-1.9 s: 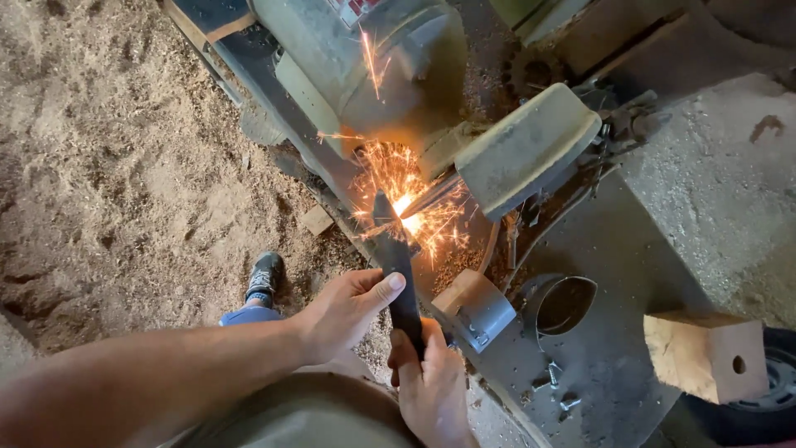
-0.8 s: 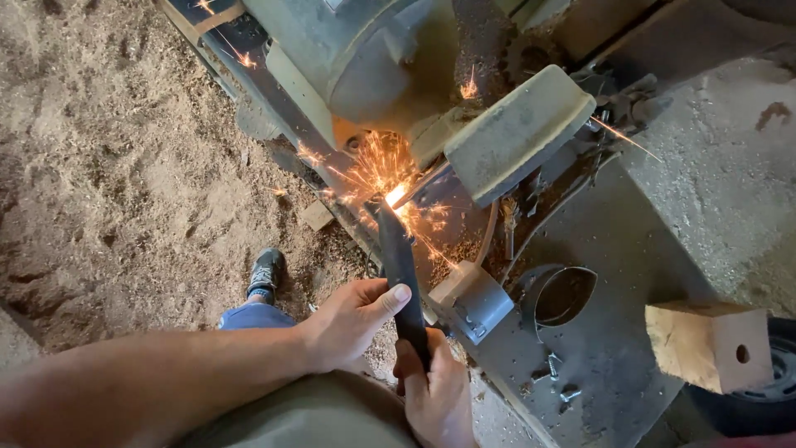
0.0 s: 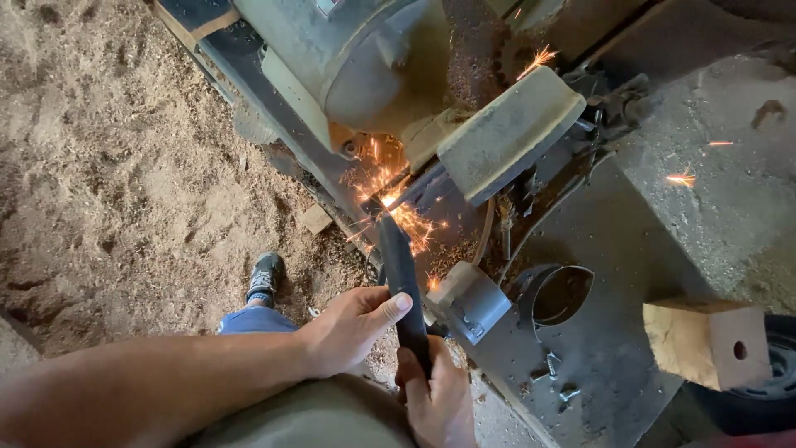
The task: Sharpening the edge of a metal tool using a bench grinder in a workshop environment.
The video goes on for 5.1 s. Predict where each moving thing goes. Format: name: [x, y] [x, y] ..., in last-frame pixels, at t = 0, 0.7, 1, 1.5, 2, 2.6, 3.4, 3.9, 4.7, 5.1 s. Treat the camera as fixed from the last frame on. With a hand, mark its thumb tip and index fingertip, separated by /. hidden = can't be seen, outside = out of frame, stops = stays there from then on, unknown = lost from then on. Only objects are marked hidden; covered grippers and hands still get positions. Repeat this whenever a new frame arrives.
dark flat metal chisel: [404, 294] [399, 287] [396, 281] [388, 269] [389, 268] [392, 278] [399, 290] [400, 294] [403, 297] [375, 333]
left hand: [408, 297]/[387, 331] [405, 290]/[403, 327] [399, 281]/[377, 315] [392, 266]/[376, 306] [388, 264]/[377, 304] [396, 276]/[393, 315] [405, 292]/[381, 325] [406, 295]/[405, 332] [408, 300]/[408, 335] [383, 375]/[395, 383]
right hand: [406, 355]/[403, 356] [401, 345]/[399, 348] [398, 339]/[398, 346] [392, 329]/[393, 335] [389, 327]/[393, 325] [397, 335]/[394, 343] [403, 347]/[399, 350] [401, 350]/[400, 354] [403, 354]/[401, 356] [387, 381]/[408, 355]

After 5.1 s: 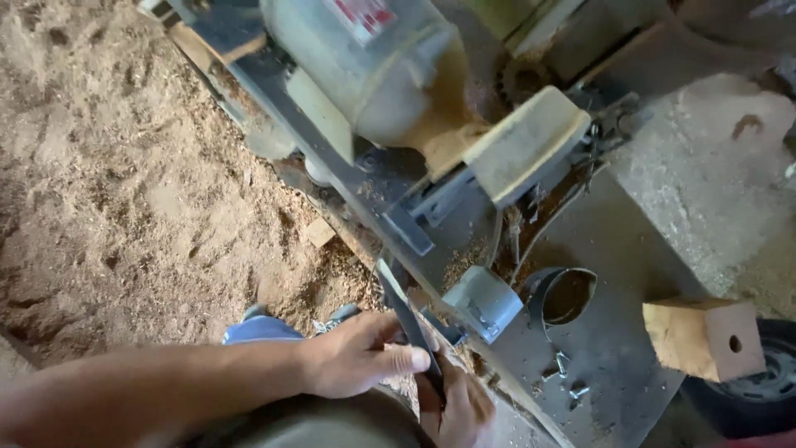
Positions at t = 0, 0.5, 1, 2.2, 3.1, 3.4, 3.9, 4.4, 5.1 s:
dark flat metal chisel: [410, 326] [220, 326] outside [401, 312] [432, 282] [434, 281] [434, 275] [430, 267] [425, 257]
left hand: [430, 357]/[436, 368] [170, 380]/[211, 357] outside [382, 304]/[403, 318] [428, 261]/[413, 296] [430, 261]/[441, 292] [434, 262]/[403, 287] [428, 257]/[436, 280] [422, 242]/[430, 268]
right hand: [417, 374]/[436, 349] [249, 362]/[267, 342] [57, 368]/[86, 334] [413, 368]/[410, 387] [436, 330]/[431, 346] [437, 330]/[434, 344] [442, 325]/[437, 343] [439, 316]/[433, 340] [432, 309]/[427, 321]

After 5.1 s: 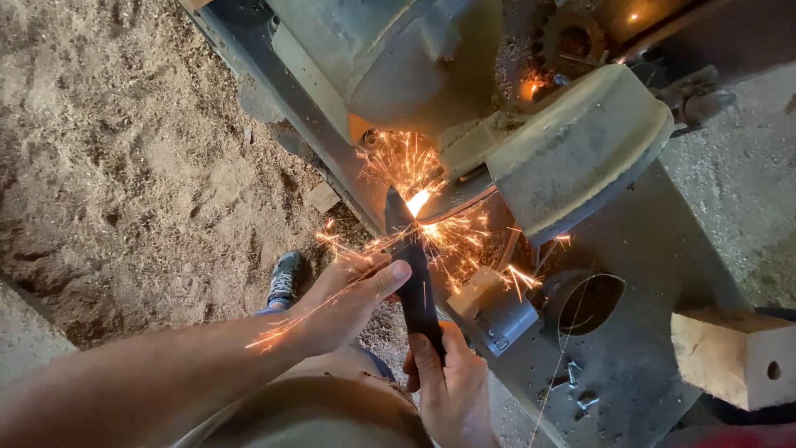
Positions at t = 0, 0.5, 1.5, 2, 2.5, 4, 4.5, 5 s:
dark flat metal chisel: [413, 275] [420, 284] [437, 307] [433, 304] [421, 290] [424, 295] [449, 346] [439, 385]
left hand: [406, 267]/[416, 296] [414, 277]/[436, 306] [434, 304]/[447, 327] [430, 298]/[423, 333] [417, 279]/[415, 311] [423, 288]/[427, 325] [444, 353]/[447, 381] [427, 423]/[461, 409]
right hand: [418, 335]/[413, 343] [424, 340]/[419, 357] [441, 362]/[439, 379] [440, 360]/[435, 380] [428, 346]/[423, 371] [431, 351]/[427, 371] [452, 393]/[450, 404] [448, 422]/[468, 402]

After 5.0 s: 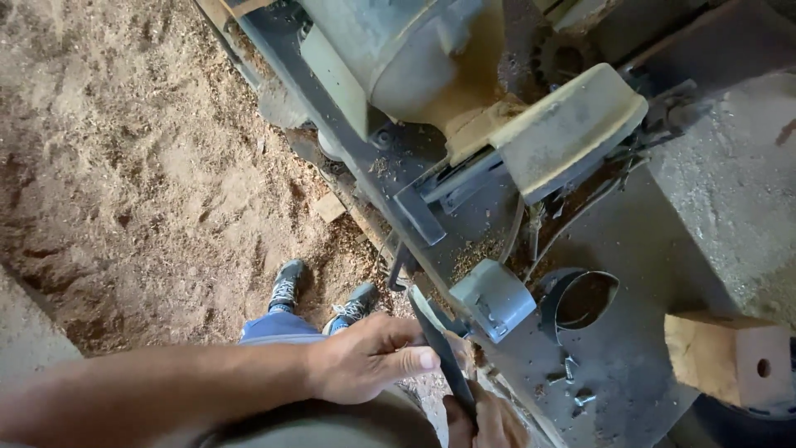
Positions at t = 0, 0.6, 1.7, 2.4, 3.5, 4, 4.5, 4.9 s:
dark flat metal chisel: [443, 351] [428, 337] [432, 271] [433, 263] [428, 256] [427, 250] [429, 256] [432, 263]
left hand: [434, 360]/[463, 362] [412, 339]/[409, 365] [424, 258]/[444, 282] [427, 249]/[441, 279] [421, 236]/[434, 266] [421, 235]/[434, 266] [424, 242]/[424, 276] [426, 248]/[439, 277]
right hand: [449, 396]/[468, 378] [432, 391]/[437, 400] [437, 325]/[436, 350] [437, 320]/[432, 327] [429, 310]/[435, 316] [428, 309]/[433, 316] [430, 313]/[431, 324] [434, 320]/[438, 332]

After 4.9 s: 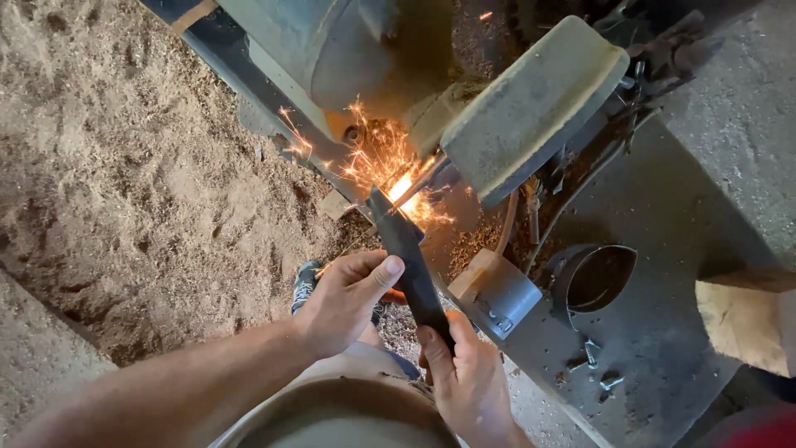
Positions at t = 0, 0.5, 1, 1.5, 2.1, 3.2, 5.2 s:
dark flat metal chisel: [412, 271] [417, 278] [421, 281] [424, 285] [432, 292] [414, 393] [187, 354]
left hand: [397, 260]/[417, 289] [405, 265]/[389, 307] [411, 274]/[397, 310] [415, 280]/[429, 308] [423, 289]/[440, 310] outside/[419, 425] outside
right hand: [424, 332]/[432, 342] [428, 338]/[435, 338] [432, 341]/[439, 345] [437, 344]/[441, 343] [443, 352]/[447, 348] [440, 426]/[453, 404] [337, 354]/[332, 312]

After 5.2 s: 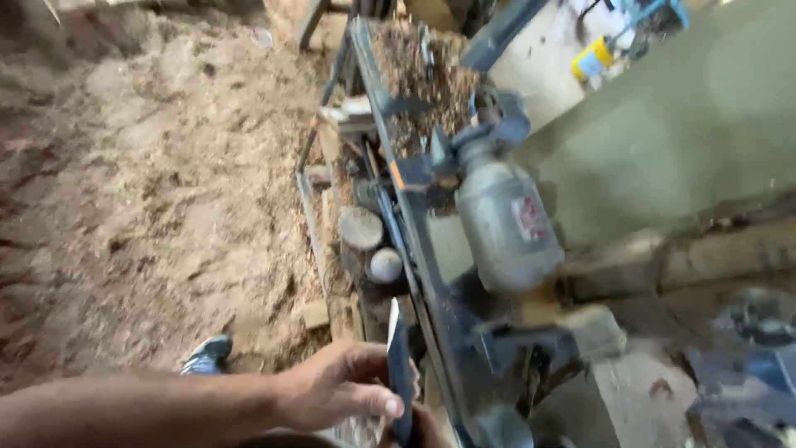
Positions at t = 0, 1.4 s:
dark flat metal chisel: [399, 368] [443, 205]
left hand: [398, 412]/[405, 409] [470, 176]/[467, 189]
right hand: [392, 433]/[395, 398] [417, 267]/[419, 260]

